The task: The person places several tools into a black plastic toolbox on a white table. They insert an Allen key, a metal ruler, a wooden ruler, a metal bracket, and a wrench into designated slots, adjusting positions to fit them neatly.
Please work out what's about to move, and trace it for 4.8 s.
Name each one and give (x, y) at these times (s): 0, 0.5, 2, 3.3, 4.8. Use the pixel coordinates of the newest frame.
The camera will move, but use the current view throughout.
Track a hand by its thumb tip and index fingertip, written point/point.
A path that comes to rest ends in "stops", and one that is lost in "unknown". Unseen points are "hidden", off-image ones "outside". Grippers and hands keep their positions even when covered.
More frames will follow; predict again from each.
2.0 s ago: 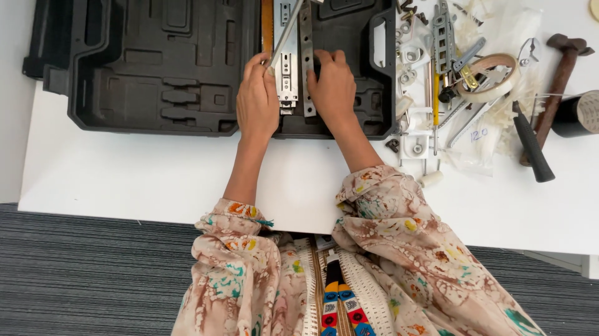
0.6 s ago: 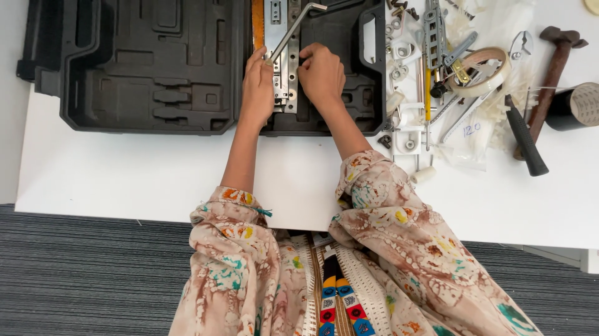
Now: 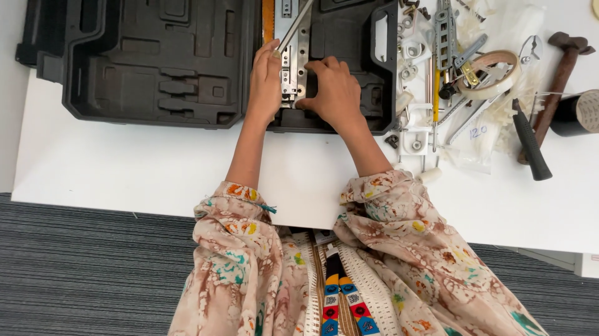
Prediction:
large silver Allen key: (295, 25) (304, 27) (307, 26) (248, 21) (277, 22)
flat metal strip with holes: (302, 49) (302, 48) (312, 49) (274, 38) (262, 32)
silver drawer slide rail: (288, 45) (288, 41) (293, 40) (289, 33) (283, 36)
left hand: (272, 55)/(279, 45) (278, 56)/(287, 49) (282, 54)/(292, 47) (236, 56)/(253, 51) (263, 70)/(270, 77)
right hand: (300, 108)/(308, 68) (298, 107)/(313, 64) (302, 96)/(323, 75) (277, 79)/(285, 58) (289, 45)/(279, 44)

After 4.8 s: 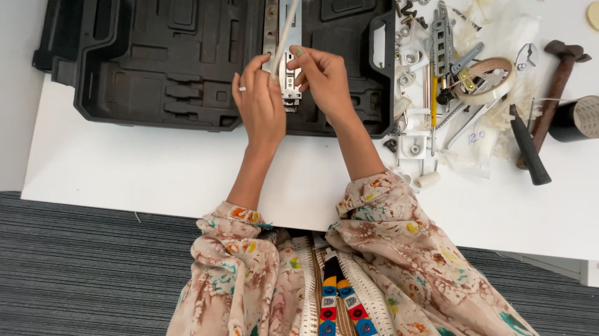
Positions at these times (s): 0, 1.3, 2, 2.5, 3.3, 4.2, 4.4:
large silver Allen key: (286, 30) (314, 30) (310, 26) (312, 25) (310, 17) stops
left hand: (271, 77)/(278, 83) (296, 99)/(306, 72) (300, 103)/(300, 66) stops
right hand: (298, 52)/(288, 51) (315, 54)/(317, 50) (311, 51)/(314, 47) (311, 75)/(307, 60) (306, 64)/(308, 20) (309, 70)/(304, 25) (312, 73)/(308, 24)

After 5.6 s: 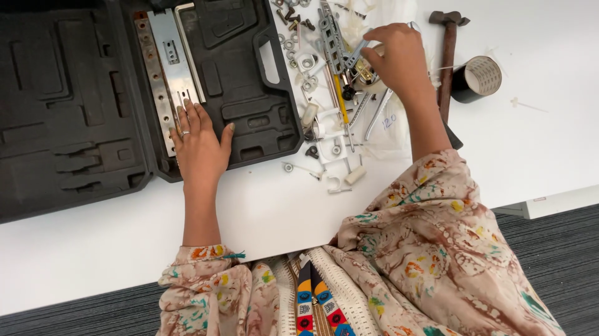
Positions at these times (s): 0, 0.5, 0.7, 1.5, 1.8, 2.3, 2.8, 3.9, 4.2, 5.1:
grey slotted metal bracket: (331, 39) (328, 37) (334, 38) (159, 100) (153, 65) (146, 26) (133, 16) (148, 46) stops
silver and black utility knife: hidden hidden hidden (320, 23) (320, 23) (320, 23) (320, 23) (320, 23) (320, 20) (160, 90)
left hand: (230, 125)/(195, 106) (231, 125)/(203, 109) (232, 123)/(213, 107) (176, 105)/(186, 93) (167, 82)/(165, 80) (155, 55)/(151, 49) (152, 31)/(139, 39) (204, 128)/(167, 116) (204, 130)/(173, 121) (214, 128)/(161, 108)
right hand: (366, 49)/(370, 36) (339, 52)/(349, 47) (345, 38)/(348, 35) (202, 143)/(195, 129) (207, 130)/(202, 126) (240, 135)/(241, 133) (251, 137)/(251, 135) (347, 35)/(351, 26) (333, 41)/(338, 38) (216, 89)/(214, 84)

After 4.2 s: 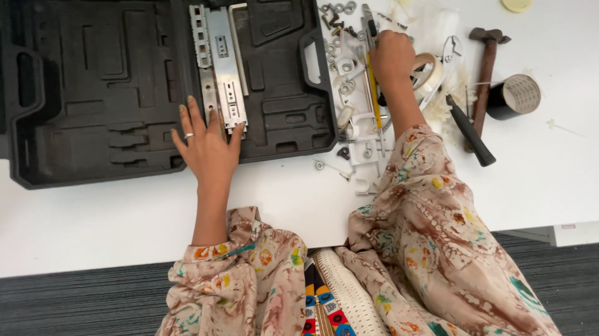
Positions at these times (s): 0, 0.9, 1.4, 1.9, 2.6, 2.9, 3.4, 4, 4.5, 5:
silver and black utility knife: (371, 26) (216, 82) (216, 92) (216, 86) (224, 91) (220, 95) (219, 97) (224, 96) (217, 90) (217, 90)
silver open-ended wrench: hidden (384, 47) (384, 47) (384, 47) (384, 47) (384, 47) (384, 47) (384, 47) (385, 36) (374, 31)
left hand: (241, 124)/(212, 112) (250, 123)/(204, 99) (244, 125)/(226, 102) (233, 122)/(219, 103) (244, 116)/(222, 104) (226, 113)/(210, 120) (222, 114)/(206, 120) (229, 113)/(215, 119) (232, 124)/(221, 119) (238, 128)/(232, 124)
right hand: (375, 47)/(380, 45) (259, 86)/(258, 80) (236, 108)/(235, 102) (234, 121)/(227, 111) (291, 85)/(284, 80) (434, 17)/(431, 12) (393, 57)/(405, 54) (399, 46)/(403, 47) (407, 44)/(408, 38) (407, 28)/(410, 16)

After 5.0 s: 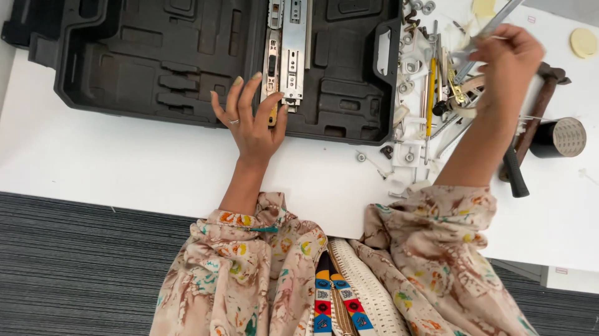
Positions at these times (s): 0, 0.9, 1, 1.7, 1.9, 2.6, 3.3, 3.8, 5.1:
silver open-ended wrench: (487, 33) (309, 78) (308, 78) (308, 77) (306, 65) (305, 58) (308, 57) (305, 61) (309, 75)
left hand: (285, 102)/(280, 97) (294, 106)/(290, 112) (295, 107)/(290, 112) (296, 108)/(290, 112) (296, 108)/(290, 112) (296, 107)/(290, 112) (295, 107)/(289, 111) (294, 107)/(289, 112) (289, 105)/(287, 109)
right hand: (475, 43)/(480, 31) (312, 88)/(317, 70) (311, 88)/(314, 67) (312, 85)/(314, 66) (308, 77)/(312, 59) (311, 54)/(314, 47) (311, 59)/(315, 40) (312, 62)/(316, 44) (311, 84)/(315, 74)

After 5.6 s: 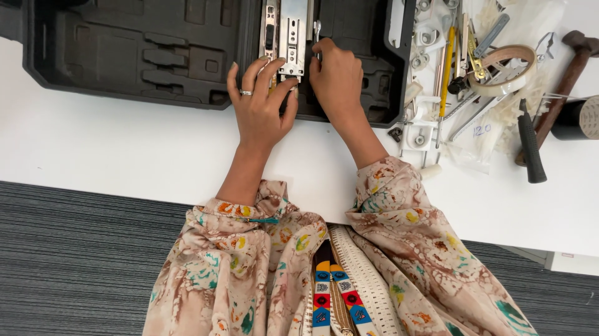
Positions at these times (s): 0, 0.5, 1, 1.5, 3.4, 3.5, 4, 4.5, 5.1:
silver open-ended wrench: (316, 49) (316, 54) (326, 51) outside outside stops
left hand: (293, 89)/(293, 87) (297, 89)/(278, 58) (288, 87)/(254, 55) (297, 88)/(277, 57) (274, 119)/(254, 89) (275, 119)/(255, 89) (276, 117)/(259, 85) stops
right hand: (316, 58)/(318, 49) (310, 63)/(321, 47) (329, 54)/(332, 49) outside unknown

